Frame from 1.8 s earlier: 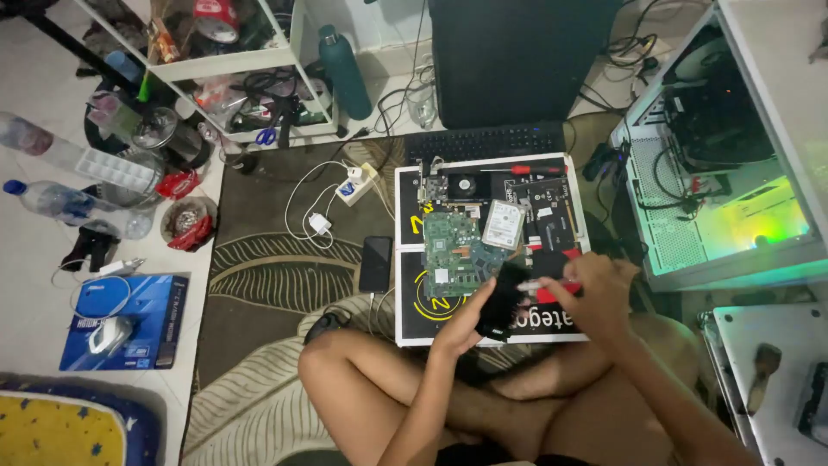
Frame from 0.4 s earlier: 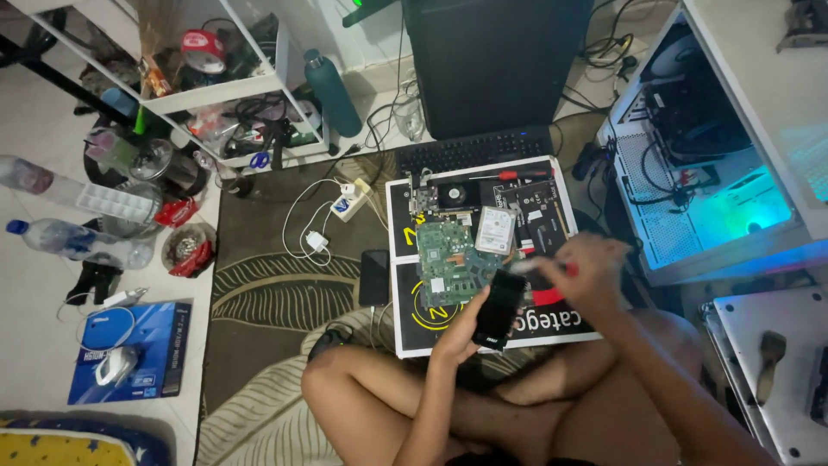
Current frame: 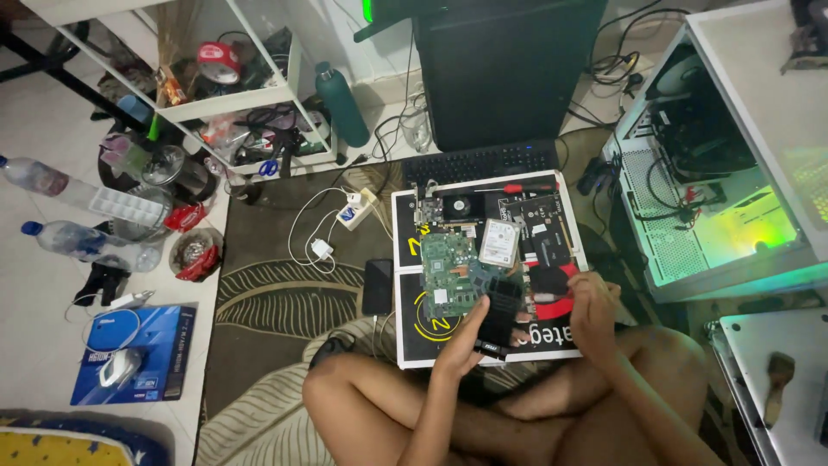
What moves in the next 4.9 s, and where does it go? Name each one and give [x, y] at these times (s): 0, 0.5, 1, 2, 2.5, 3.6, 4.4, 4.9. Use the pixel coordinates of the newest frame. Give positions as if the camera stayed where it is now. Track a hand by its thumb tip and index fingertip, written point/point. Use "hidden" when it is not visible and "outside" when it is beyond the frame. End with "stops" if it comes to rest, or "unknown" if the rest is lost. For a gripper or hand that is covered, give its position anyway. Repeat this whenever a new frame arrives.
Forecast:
toothbrush: [572, 296] [568, 301] [565, 301] [553, 306] [525, 341] [514, 355] [523, 360] [554, 299]
left hand: [493, 290]/[502, 286] [493, 302]/[500, 298] [493, 301]/[502, 300] [487, 303]/[507, 317] [486, 301]/[509, 321] [485, 303]/[506, 316] [488, 304]/[508, 317] [492, 298]/[499, 301]
right hand: [578, 281]/[568, 295] [584, 285]/[575, 291] [566, 286]/[557, 286] [539, 308]/[559, 304] [515, 345]/[528, 338] [499, 360]/[514, 346] [513, 365]/[524, 352] [539, 300]/[563, 296]

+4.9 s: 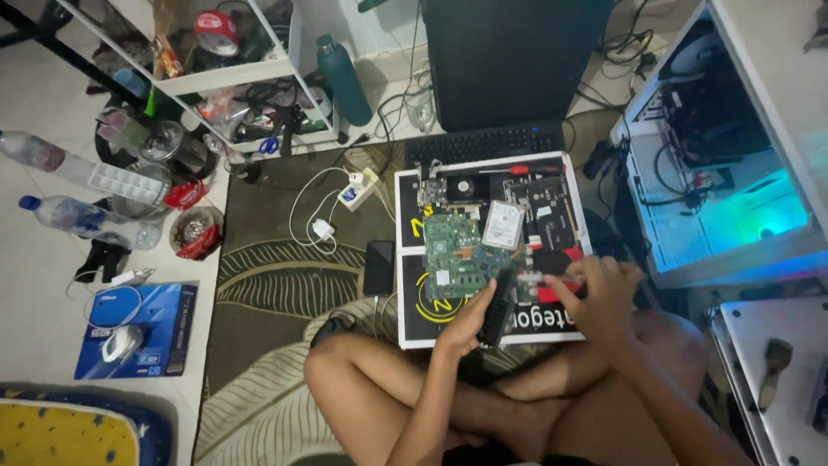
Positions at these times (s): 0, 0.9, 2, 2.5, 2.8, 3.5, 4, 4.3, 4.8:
toothbrush: [561, 280] [519, 334] [531, 321] [561, 275] [574, 288] [552, 295] [527, 335] [536, 317] [531, 323]
left hand: [498, 278]/[504, 282] [492, 286]/[506, 292] [495, 281]/[501, 284] [494, 285]/[502, 289] [511, 292]/[497, 271] [499, 279]/[516, 290] stops
right hand: [546, 281]/[570, 277] [500, 338]/[523, 327] [515, 324]/[534, 310] [549, 277]/[570, 270] [563, 291]/[578, 287] [535, 295]/[561, 292] [503, 339]/[529, 329] [512, 328]/[537, 313] [498, 331]/[530, 319]

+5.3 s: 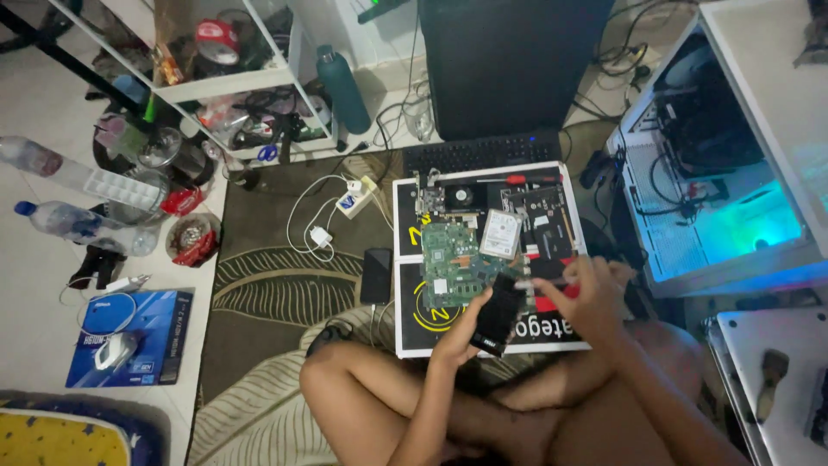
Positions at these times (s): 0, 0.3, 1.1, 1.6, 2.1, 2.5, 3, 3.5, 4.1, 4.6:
toothbrush: [554, 283] [540, 299] [545, 290] [515, 341] [531, 292] [537, 283] [591, 257] [557, 315] [531, 339] [552, 300]
left hand: [495, 286]/[509, 298] [500, 291]/[512, 305] [499, 284]/[514, 300] [498, 284]/[508, 299] [499, 286]/[513, 302] [494, 287]/[511, 301] [504, 293]/[497, 280] [515, 326]/[505, 300] [519, 334]/[513, 311] [517, 333]/[509, 312]
right hand: [536, 287]/[569, 279] [516, 301]/[549, 295] [524, 293]/[557, 286] [489, 349]/[521, 334] [509, 292]/[541, 287] [514, 286]/[547, 281] [599, 273]/[597, 270] [565, 331]/[574, 318] [558, 365]/[548, 336] [568, 336]/[589, 322]

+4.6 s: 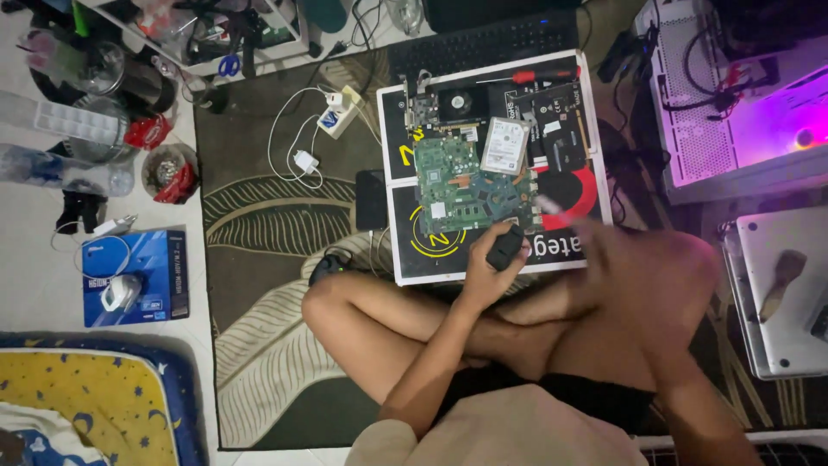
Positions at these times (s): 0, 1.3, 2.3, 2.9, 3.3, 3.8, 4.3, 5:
black finned heatsink: [505, 249] [502, 241] [501, 237] [500, 235] [500, 235] [496, 230] [502, 232] [494, 229]
toothbrush: [567, 219] [531, 255] [528, 256] [535, 246] [526, 247] [581, 187] [554, 214] [565, 194]
left hand: [524, 255]/[515, 232] [523, 244]/[520, 227] [521, 245]/[519, 228] [524, 243]/[520, 225] [526, 240]/[519, 226] [520, 241]/[517, 228] [497, 187]/[514, 205] [480, 180]/[516, 217]
right hand: [584, 259]/[609, 241] [523, 258]/[532, 248] [524, 261]/[534, 253] [526, 253]/[534, 243] [519, 256]/[528, 247] [585, 190]/[594, 179] [540, 220]/[570, 209] [558, 196]/[588, 186]

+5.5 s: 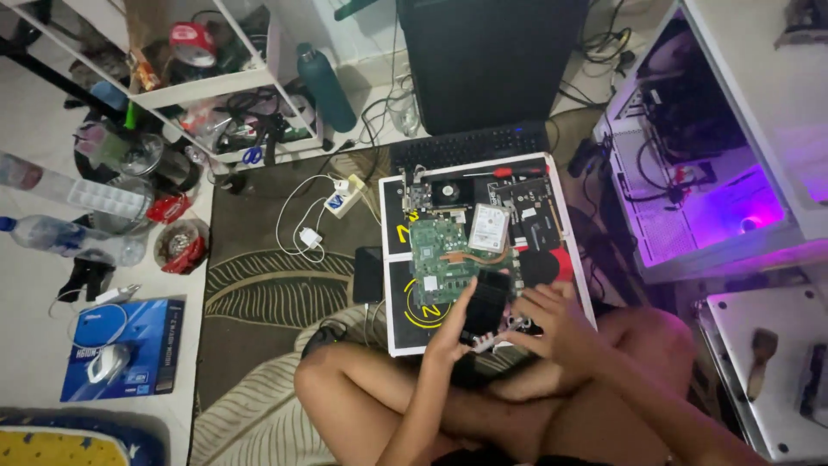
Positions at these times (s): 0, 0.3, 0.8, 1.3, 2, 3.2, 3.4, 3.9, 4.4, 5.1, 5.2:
toothbrush: [510, 333] [513, 323] [528, 291] [512, 320] [519, 317] [506, 330] [545, 263] [549, 278] [538, 286] [530, 296] [511, 329]
left hand: [475, 265]/[500, 295] [478, 256]/[505, 291] [474, 268]/[502, 301] [474, 265]/[502, 298] [478, 269]/[504, 292] [477, 277]/[495, 305] [476, 274]/[502, 298] [476, 277]/[502, 288] [463, 272]/[494, 308] [470, 282]/[497, 303] [473, 280]/[504, 294]
right hand: [495, 336]/[517, 321] [495, 329]/[517, 313] [516, 290]/[543, 288] [492, 317]/[517, 315] [487, 321]/[514, 312] [486, 332]/[513, 317] [541, 266]/[562, 262] [560, 284]/[552, 272] [546, 291]/[563, 290] [525, 296]/[540, 297] [511, 330]/[517, 322]

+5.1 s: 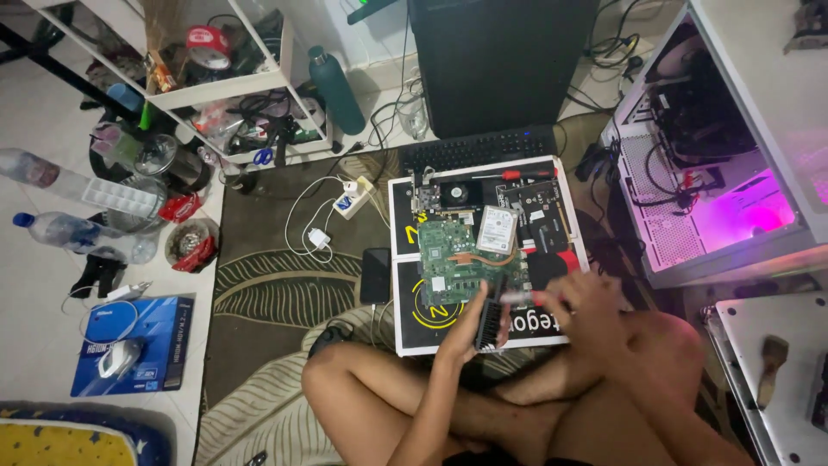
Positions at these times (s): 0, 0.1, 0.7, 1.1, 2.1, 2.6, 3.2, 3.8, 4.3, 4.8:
toothbrush: [540, 298] [520, 330] [532, 291] [522, 327] [550, 281] [512, 332] [523, 323] [553, 283] [522, 335] [537, 301]
right hand: [534, 297]/[550, 299] [520, 331]/[526, 323] [516, 302]/[541, 303] [514, 332]/[534, 324] [543, 281]/[565, 283] [505, 335]/[522, 322] [521, 325]/[539, 316] [544, 285]/[561, 280] [521, 340]/[524, 325] [528, 301]/[545, 296]

